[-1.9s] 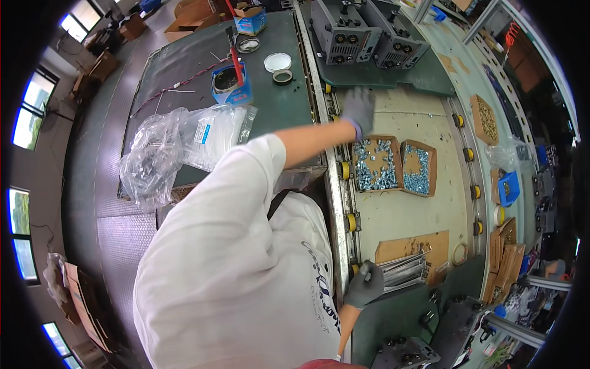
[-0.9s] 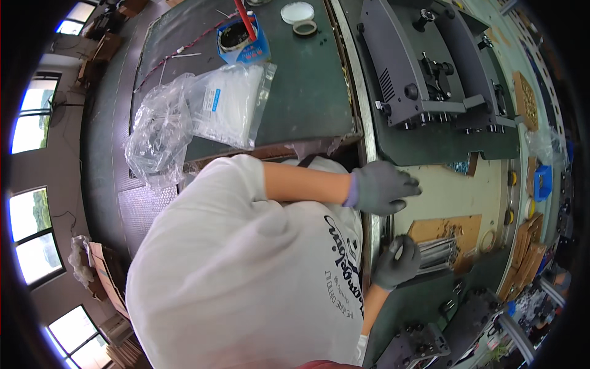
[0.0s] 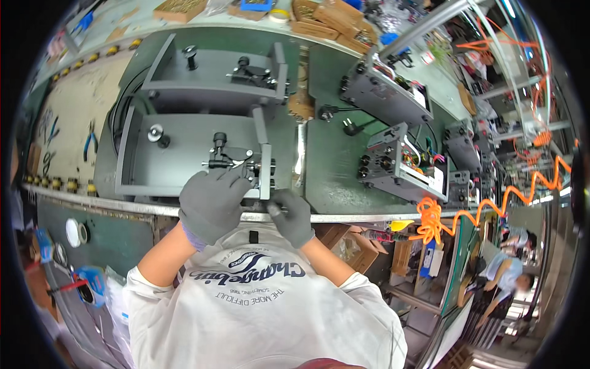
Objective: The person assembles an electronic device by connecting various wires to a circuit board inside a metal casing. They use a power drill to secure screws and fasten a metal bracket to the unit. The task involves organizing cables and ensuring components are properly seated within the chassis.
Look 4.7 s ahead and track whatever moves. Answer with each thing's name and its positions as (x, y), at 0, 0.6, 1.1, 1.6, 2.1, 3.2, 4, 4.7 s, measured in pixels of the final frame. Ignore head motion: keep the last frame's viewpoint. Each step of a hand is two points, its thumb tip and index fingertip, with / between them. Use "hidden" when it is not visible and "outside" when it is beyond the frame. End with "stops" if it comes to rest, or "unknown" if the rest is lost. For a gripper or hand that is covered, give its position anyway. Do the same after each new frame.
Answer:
open grey metal device chassis: (194, 155) (172, 147) (171, 149) (197, 153) (195, 154) (217, 149) (218, 142) (213, 148)
open grey metal device chassis: (217, 76) (223, 68) (267, 43) (257, 34) (209, 43) stops
left hand: (243, 203)/(240, 189) (94, 209)/(95, 177) (94, 200)/(103, 187) (122, 179)/(128, 157) (129, 184)/(134, 165) (157, 119)/(164, 108) (196, 94)/(205, 72) (236, 100)/(235, 92)
right hand: (272, 205)/(271, 199) (256, 110)/(256, 79) (306, 31)/(309, 19) (212, 35)/(207, 35) (237, 107)/(249, 91) (287, 124)/(296, 85) (265, 134)/(247, 120) (256, 102)/(250, 89)

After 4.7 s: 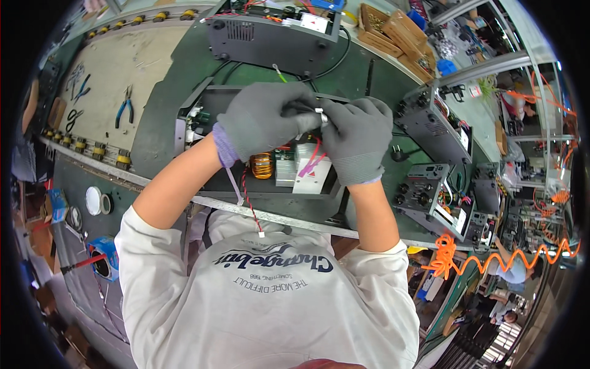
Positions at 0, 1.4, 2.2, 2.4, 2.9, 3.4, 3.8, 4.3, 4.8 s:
open grey metal device chassis: (265, 148) (270, 149) (273, 150) (274, 129) (273, 118) (275, 115) (276, 115) (274, 118) (270, 120)
left hand: (309, 115)/(307, 103) (275, 93)/(271, 85) (280, 88)/(275, 86) (281, 72)/(277, 72) (254, 72)/(254, 71) (285, 66)/(286, 49) (294, 63)/(293, 56) (315, 67)/(314, 59) (282, 65)/(284, 53)
right hand: (328, 120)/(325, 106) (327, 122)/(328, 117) (332, 118)/(331, 111) (332, 94)/(334, 87) (315, 75)/(312, 68) (319, 73)/(322, 69) (324, 63)/(325, 60) (329, 65)/(328, 61) (330, 89)/(330, 80)

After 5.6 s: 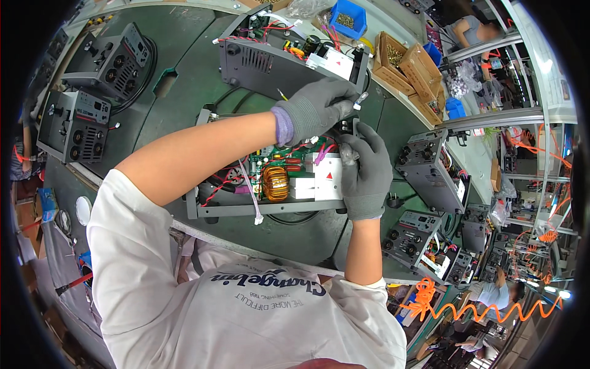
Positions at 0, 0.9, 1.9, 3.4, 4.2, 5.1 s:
left hand: (348, 103)/(351, 98) (327, 121)/(324, 121) (331, 123)/(325, 122) (327, 125)/(320, 117) (329, 129)/(325, 120) (331, 130)/(326, 122)
right hand: (348, 147)/(348, 136) (350, 145)/(351, 135) (349, 148)/(351, 140) (349, 144)/(361, 130) stops

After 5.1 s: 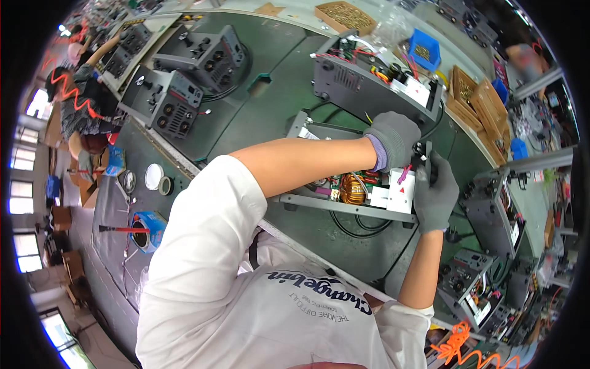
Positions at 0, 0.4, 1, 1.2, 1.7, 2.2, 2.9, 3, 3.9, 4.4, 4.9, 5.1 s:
left hand: (405, 152)/(402, 145) (381, 104)/(377, 86) (398, 171)/(409, 160) (407, 160)/(407, 151) (399, 138)/(399, 134) (395, 137)/(395, 133) (401, 147)/(404, 135) (400, 138)/(405, 131) (398, 145)/(398, 141) (398, 147)/(398, 143) (409, 153)/(407, 146) (408, 154)/(406, 146)
right hand: (423, 169)/(433, 154) (419, 171)/(425, 150) (426, 162)/(429, 155) (427, 163)/(430, 158) (426, 163)/(427, 160) (427, 167)/(429, 160) (422, 163)/(425, 154) (418, 160)/(425, 149) (414, 167)/(423, 159) (416, 167)/(424, 159) (434, 214)/(448, 205) (434, 228)/(450, 217)

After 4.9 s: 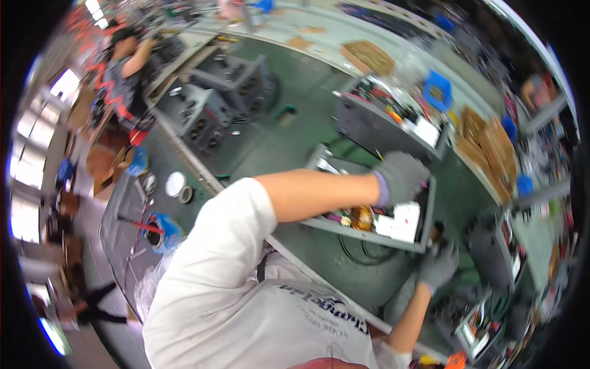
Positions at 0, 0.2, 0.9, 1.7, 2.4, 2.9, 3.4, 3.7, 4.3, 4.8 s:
open grey metal device chassis: (369, 205) (369, 204) (370, 203) (366, 206) (357, 235) (355, 233) stops
green conveyor pallet: (452, 277) (454, 280) (467, 285) (464, 291) stops
left hand: (416, 189)/(415, 182) (416, 189)/(414, 182) (417, 192)/(417, 183) (346, 144)/(344, 147) (357, 165)/(353, 169) (328, 139)/(347, 141) (331, 209)/(345, 197) (342, 217)/(340, 206) (309, 178)/(318, 165) (319, 181)/(325, 175)
right hand: (437, 248)/(451, 240) (437, 263)/(453, 252) (455, 282)/(465, 275) (440, 225)/(437, 205) (411, 228)/(412, 217) (341, 224)/(337, 214) (367, 221)/(356, 221) (366, 200)/(361, 198) (340, 204)/(348, 202) (333, 204)/(344, 200)

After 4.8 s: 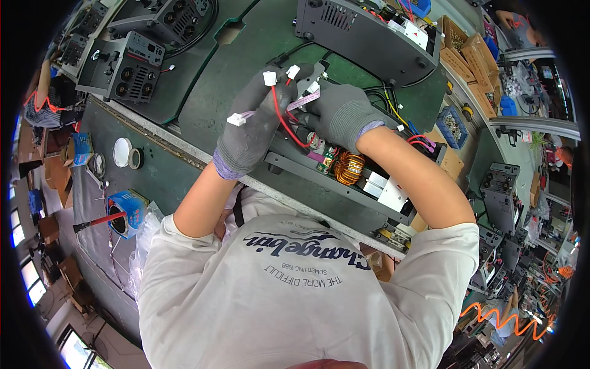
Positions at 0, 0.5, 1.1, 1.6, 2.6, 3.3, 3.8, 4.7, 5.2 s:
left hand: (284, 95)/(290, 85) (297, 98)/(294, 80) (311, 113)/(306, 95) (312, 105)/(313, 89) (283, 87)/(295, 89) (308, 105)/(304, 87) (294, 88)/(298, 77) (295, 90)/(300, 66) (297, 89)/(302, 63)
right hand: (305, 120)/(316, 113) (302, 151)/(309, 135) (334, 96)/(335, 85) (315, 111)/(325, 97) (319, 121)/(318, 114) (317, 99)/(313, 92) (335, 86)/(339, 86) (334, 88)/(342, 87) (336, 88)/(344, 84)

